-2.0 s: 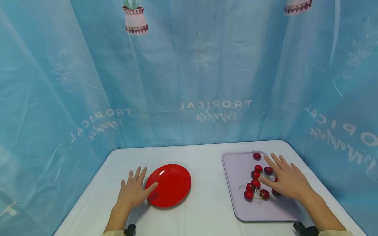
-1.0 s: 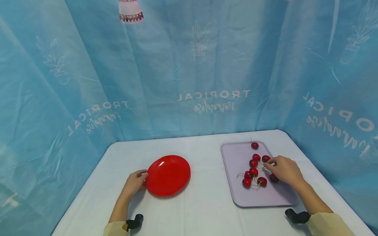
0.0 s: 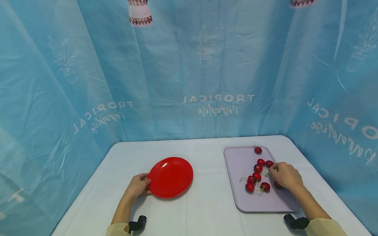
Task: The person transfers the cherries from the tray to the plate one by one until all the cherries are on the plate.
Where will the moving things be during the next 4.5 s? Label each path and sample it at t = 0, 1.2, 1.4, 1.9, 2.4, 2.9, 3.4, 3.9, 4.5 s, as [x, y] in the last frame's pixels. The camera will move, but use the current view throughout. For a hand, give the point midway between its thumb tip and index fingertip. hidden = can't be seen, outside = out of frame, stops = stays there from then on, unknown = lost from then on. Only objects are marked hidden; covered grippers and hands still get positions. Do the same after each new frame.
pair of red cherries: [259, 165] [251, 158] [247, 159] [242, 160] [239, 160] [234, 163] [227, 162] [224, 161] [211, 163]
right hand: [273, 172] [262, 164] [259, 164] [254, 165] [250, 165] [245, 166] [240, 165] [235, 163] [222, 165]

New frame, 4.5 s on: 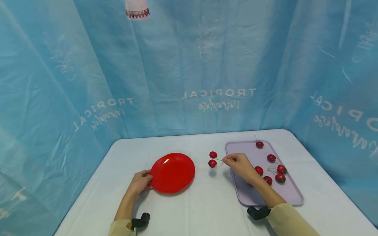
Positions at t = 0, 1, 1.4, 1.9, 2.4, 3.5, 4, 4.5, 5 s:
pair of red cherries: [213, 159] [190, 164] [183, 166] [173, 171] [167, 176] stops
right hand: [223, 160] [200, 164] [194, 166] [182, 170] [177, 177] [212, 158] [228, 150] [236, 148] [245, 142]

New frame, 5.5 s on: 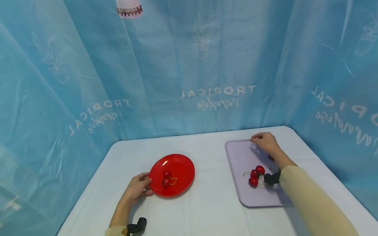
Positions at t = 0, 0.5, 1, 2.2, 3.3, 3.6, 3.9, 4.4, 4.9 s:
dark red cherry: [260, 143] [260, 143] [260, 143] [260, 141] [241, 143] [238, 147] [232, 151] [223, 155] [213, 161]
right hand: [253, 139] [260, 137] [259, 135] [258, 133] [240, 134] [237, 138] [231, 141] [221, 146] [210, 151]

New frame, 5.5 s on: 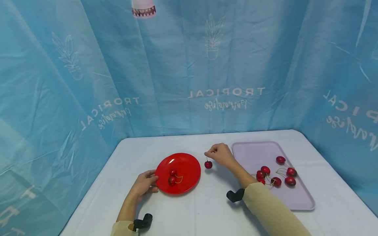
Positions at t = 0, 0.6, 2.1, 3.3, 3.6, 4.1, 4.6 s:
dark red cherry: [208, 165] [195, 167] [182, 172] stops
right hand: [207, 155] [199, 158] [190, 164] [214, 165] [222, 166] [233, 168] [242, 171]

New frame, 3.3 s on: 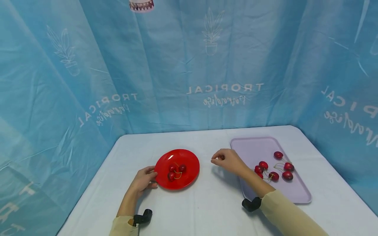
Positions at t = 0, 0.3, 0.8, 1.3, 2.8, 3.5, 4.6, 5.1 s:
right hand: [213, 161] [220, 162] [232, 164] [241, 167] [268, 178] [269, 174] [251, 170] [244, 168]

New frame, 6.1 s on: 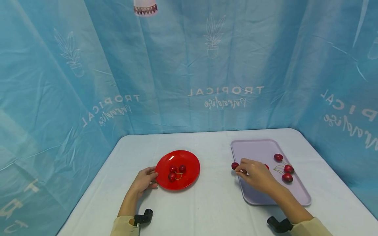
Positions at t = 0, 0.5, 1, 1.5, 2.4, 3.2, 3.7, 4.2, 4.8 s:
dark red cherry: [235, 166] [228, 164] [219, 164] [208, 165] hidden hidden hidden [184, 176] [184, 176]
right hand: [237, 174] [230, 174] [221, 173] [210, 173] [195, 176] [182, 185] [182, 186] [195, 180] [212, 178]

